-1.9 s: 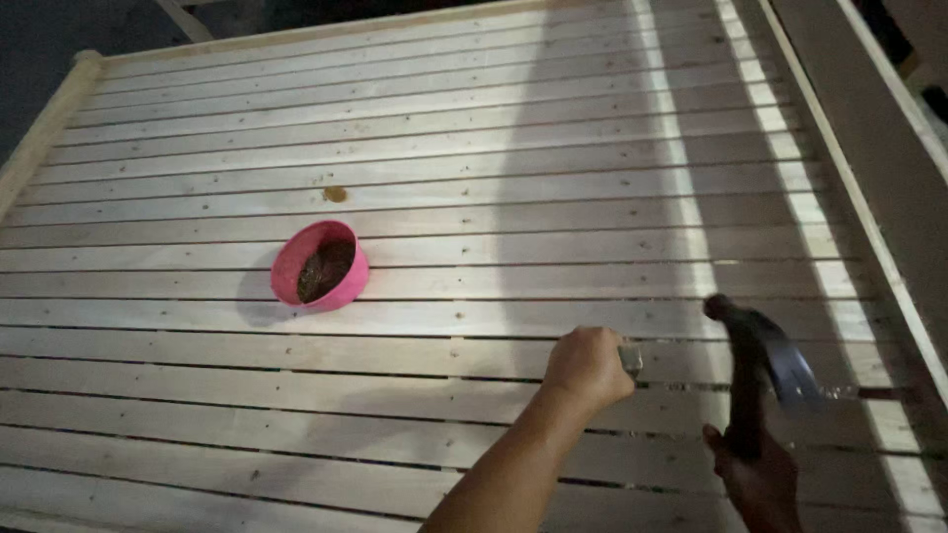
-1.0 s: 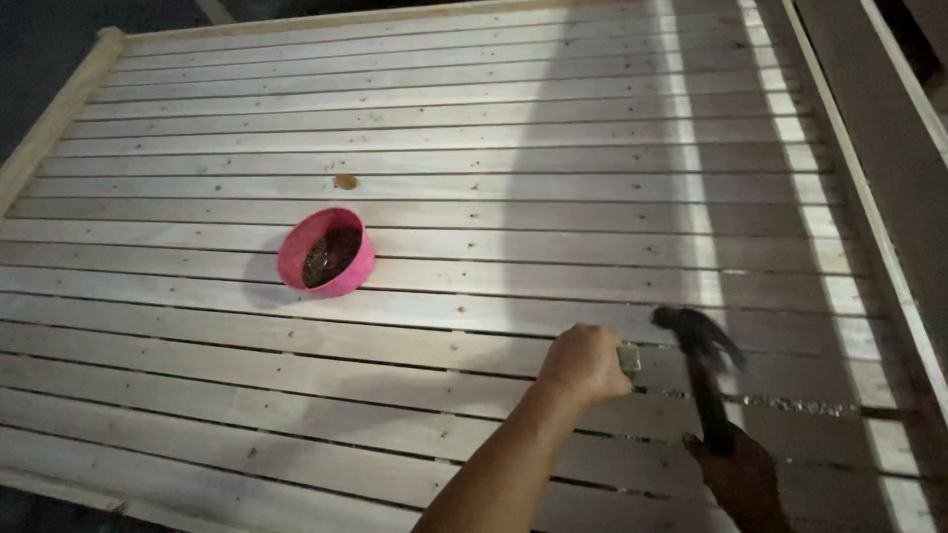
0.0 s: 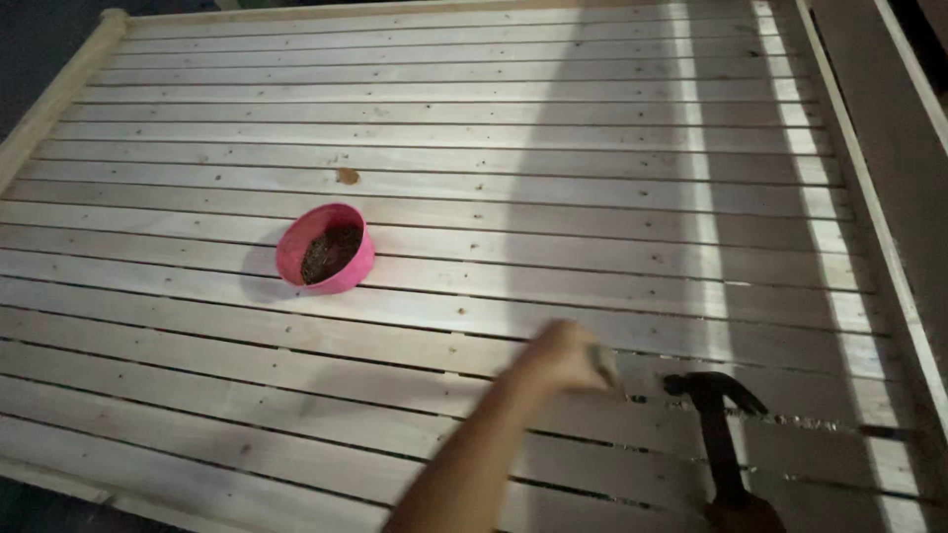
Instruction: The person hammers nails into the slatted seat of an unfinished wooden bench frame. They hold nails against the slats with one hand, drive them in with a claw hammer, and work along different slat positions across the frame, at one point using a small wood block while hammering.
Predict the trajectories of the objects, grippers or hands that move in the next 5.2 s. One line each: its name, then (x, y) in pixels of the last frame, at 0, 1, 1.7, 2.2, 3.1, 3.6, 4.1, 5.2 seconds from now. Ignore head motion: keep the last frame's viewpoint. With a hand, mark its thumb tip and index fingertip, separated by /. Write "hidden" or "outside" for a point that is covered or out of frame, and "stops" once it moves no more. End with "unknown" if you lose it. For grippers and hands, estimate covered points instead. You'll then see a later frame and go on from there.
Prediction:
claw hammer: (717, 432) (731, 496) (714, 490) (728, 454) (739, 450) (748, 462) (817, 485) (730, 497)
wooden wedge block: (604, 364) (611, 406) (595, 421) (613, 415) (612, 421) (614, 424) (616, 421) (559, 424)
left hand: (595, 387)/(584, 368) (599, 426)/(599, 398) (568, 429)/(581, 395) (609, 424)/(592, 329) (608, 437)/(586, 328) (610, 440)/(591, 334) (609, 435)/(614, 397) (528, 441)/(537, 406)
right hand: (690, 489)/(708, 502) outside outside (674, 512)/(706, 512) (675, 521)/(704, 529) outside outside outside

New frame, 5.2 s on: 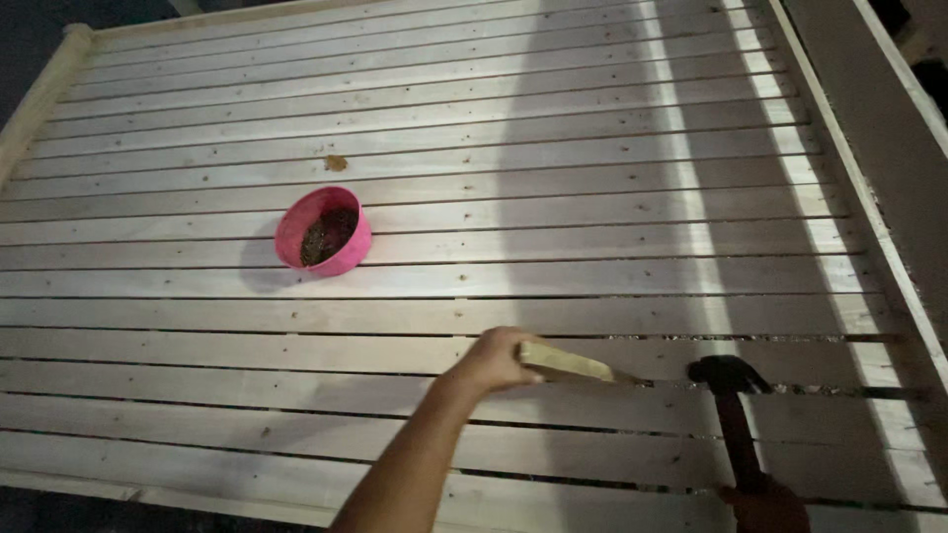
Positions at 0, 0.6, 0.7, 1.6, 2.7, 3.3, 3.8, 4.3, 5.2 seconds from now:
claw hammer: (733, 419) (787, 352) (771, 390) (768, 357) (704, 395) (704, 376) (703, 376) (707, 411) (727, 458)
wooden wedge block: (569, 364) (601, 364) (601, 363) (602, 363) (555, 369) (606, 379) (592, 371) (592, 411) (590, 414)
left hand: (541, 384)/(545, 351) (570, 371)/(584, 347) (575, 376)/(588, 348) (566, 366)/(592, 354) (524, 388)/(527, 356) (575, 387)/(582, 380) (554, 379)/(558, 344) (558, 420)/(562, 388) (562, 416)/(564, 389)
right hand: (704, 481)/(727, 485) (720, 420)/(736, 436) (705, 436)/(724, 451) (708, 417)/(721, 434) (716, 464)/(733, 465) (730, 447)/(750, 445) (732, 451)/(751, 454) (712, 486)/(732, 497) (710, 532)/outside

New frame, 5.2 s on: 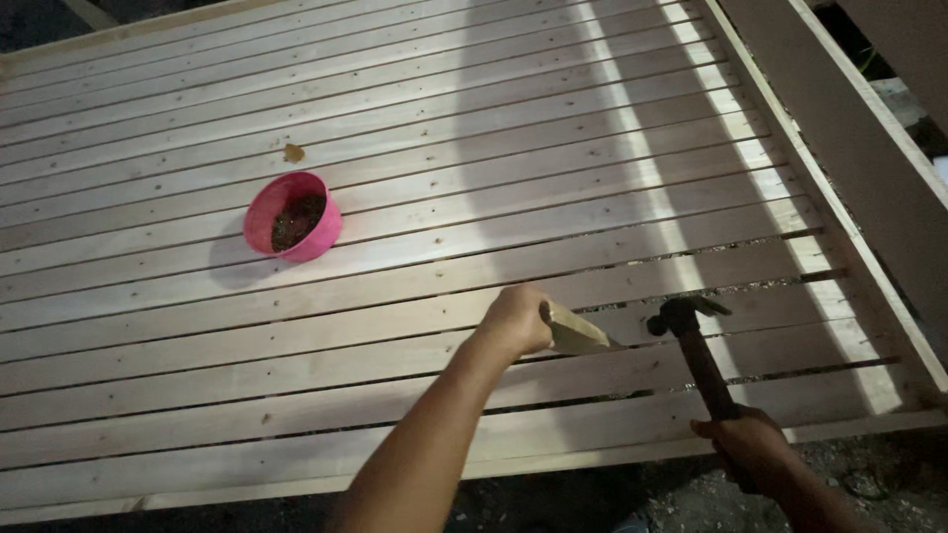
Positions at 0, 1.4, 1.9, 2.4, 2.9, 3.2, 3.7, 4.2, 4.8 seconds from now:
claw hammer: (699, 358) (679, 340) (766, 309) (752, 293) (748, 325) (708, 393) (693, 404) (710, 388) (715, 378)
wooden wedge block: (575, 332) (604, 331) (609, 335) (602, 323) stops
left hand: (550, 338)/(548, 315) (601, 340)/(559, 265) (599, 352)/(607, 323) (606, 337)/(571, 269) (605, 343)/(568, 264) (606, 344)/(576, 269) (605, 342)/(584, 283) (605, 342)/(598, 299) (604, 344)/(602, 307)
right hand: (694, 424)/(715, 438) (697, 417)/(725, 422) (734, 398)/(751, 407) (720, 393)/(739, 401) (723, 405)/(739, 412) (712, 433)/(731, 411) (705, 450)/(732, 464) (711, 440)/(736, 453) (705, 434)/(728, 444)

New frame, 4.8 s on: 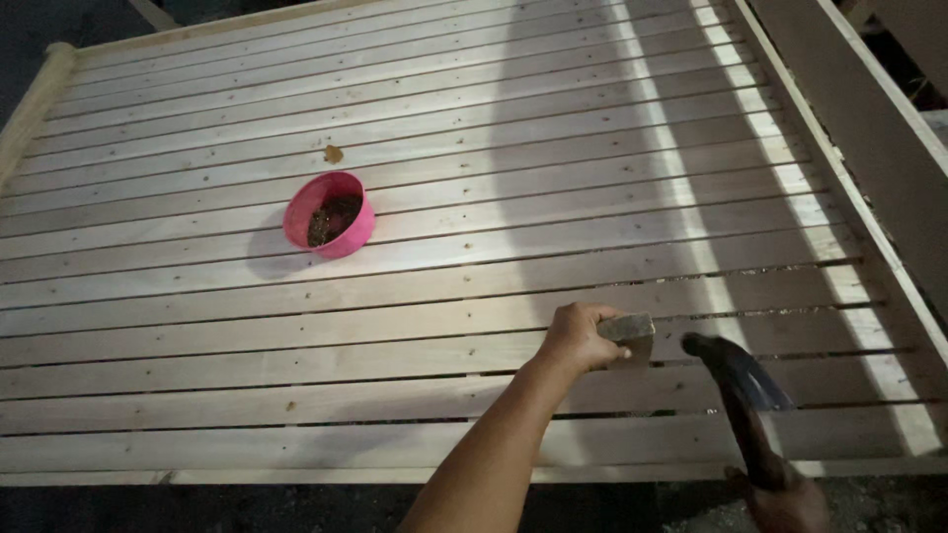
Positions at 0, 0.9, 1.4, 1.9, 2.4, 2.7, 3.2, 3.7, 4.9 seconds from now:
claw hammer: (741, 403) (714, 366) (712, 374) (706, 380) (703, 376) (712, 378) (686, 363) (788, 329) (824, 425)
wooden wedge block: (630, 336) (631, 336) (632, 337) (634, 336) (636, 339) (628, 351) (607, 341) (715, 265) (872, 241)
left hand: (629, 358)/(629, 321) (627, 363)/(624, 327) (624, 361)/(621, 326) (622, 362)/(624, 330) (615, 364)/(622, 343) (609, 371)/(636, 342) (603, 366)/(597, 340) (718, 284)/(713, 258) (892, 240)/(873, 232)
right hand: (728, 459)/(751, 471) (706, 423)/(730, 436) (703, 444)/(724, 457) (705, 421)/(726, 434) (701, 421)/(720, 431) (688, 438)/(703, 444) (663, 419)/(679, 436) (736, 381)/(749, 402) (763, 454)/(764, 467)

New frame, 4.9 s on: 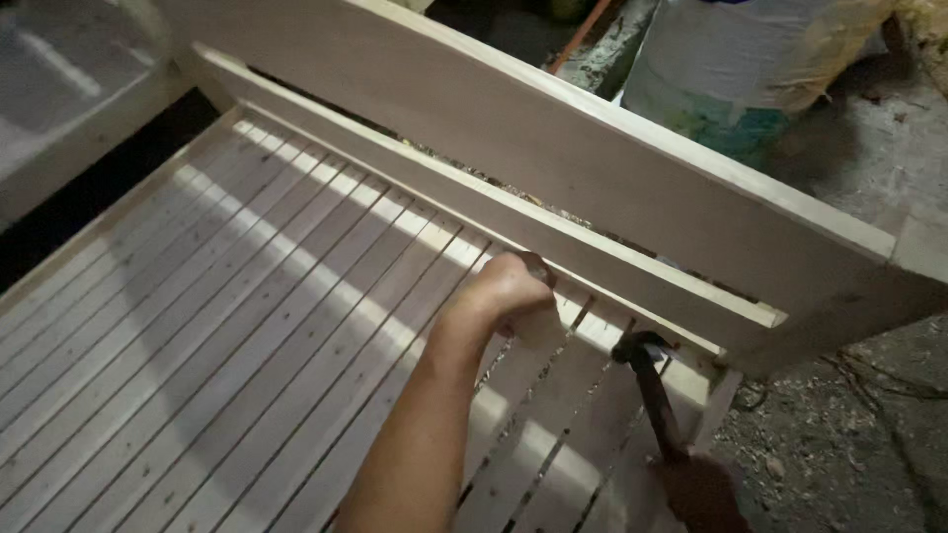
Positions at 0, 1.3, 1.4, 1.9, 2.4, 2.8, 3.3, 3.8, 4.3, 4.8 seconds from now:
claw hammer: (655, 397) (663, 446) (670, 449) (694, 442) (713, 451) (758, 419) (763, 409) (753, 421) (705, 412) (699, 397)
wooden wedge block: (539, 303) (503, 361) (503, 366) (588, 406) (629, 444) (652, 449) (648, 449) (649, 451) (651, 455) (668, 449)
left hand: (547, 299)/(535, 291) (492, 374)/(500, 338) (478, 365)/(486, 333) (562, 444)/(572, 399) (629, 503)/(629, 436) (671, 518)/(646, 480) (666, 512)/(637, 476) (667, 509)/(638, 477) (673, 506)/(644, 474) (681, 484)/(668, 466)
right hand: (648, 467)/(658, 471) (615, 479)/(620, 500) (619, 480)/(627, 507) (644, 495)/(657, 506) (661, 501)/(675, 500) (696, 486)/(709, 494) (692, 482)/(710, 486) (699, 481)/(704, 492) (659, 484)/(671, 479) (660, 477)/(671, 472)

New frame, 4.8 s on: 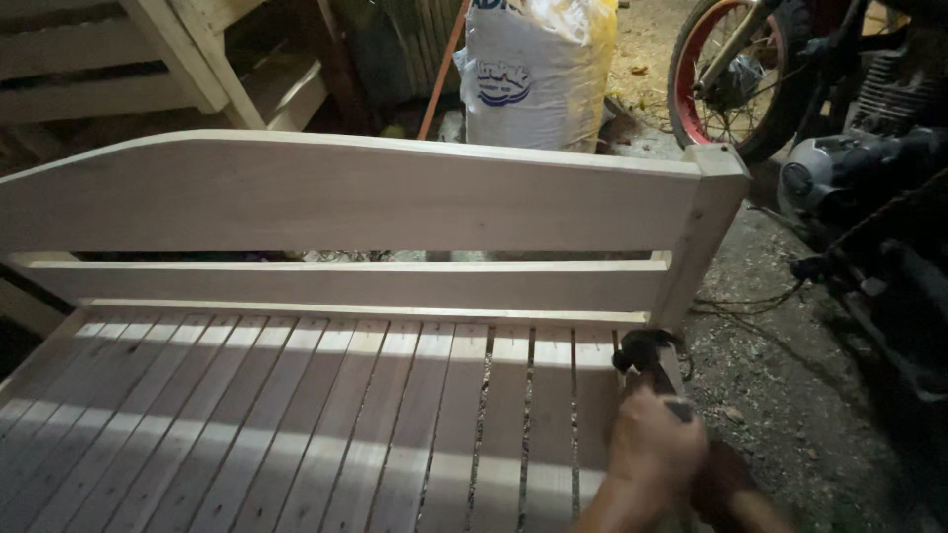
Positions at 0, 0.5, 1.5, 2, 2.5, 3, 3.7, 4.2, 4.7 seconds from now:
claw hammer: (653, 373) (652, 359) (716, 389) (761, 367) (704, 377) (766, 368) (709, 375) (659, 371) (627, 419)
wooden wedge block: (664, 403) (671, 416) (671, 413) (653, 361) (645, 364) (650, 356) (645, 360) (626, 364) (626, 364)
left hand: (691, 423)/(672, 420) (720, 464)/(653, 372) (686, 430)/(661, 372) (685, 393)/(653, 343) (671, 388)/(640, 329) (667, 388)/(641, 333) (667, 389)/(637, 333) (577, 467)/(546, 395) (566, 457)/(535, 392)
right hand: (668, 461)/(672, 452) (679, 427)/(662, 442) (712, 466)/(727, 466) (728, 462)/(748, 464) (719, 460)/(738, 446) (726, 462)/(756, 473) (715, 468)/(734, 462) (643, 454)/(662, 456) (601, 475)/(633, 466)

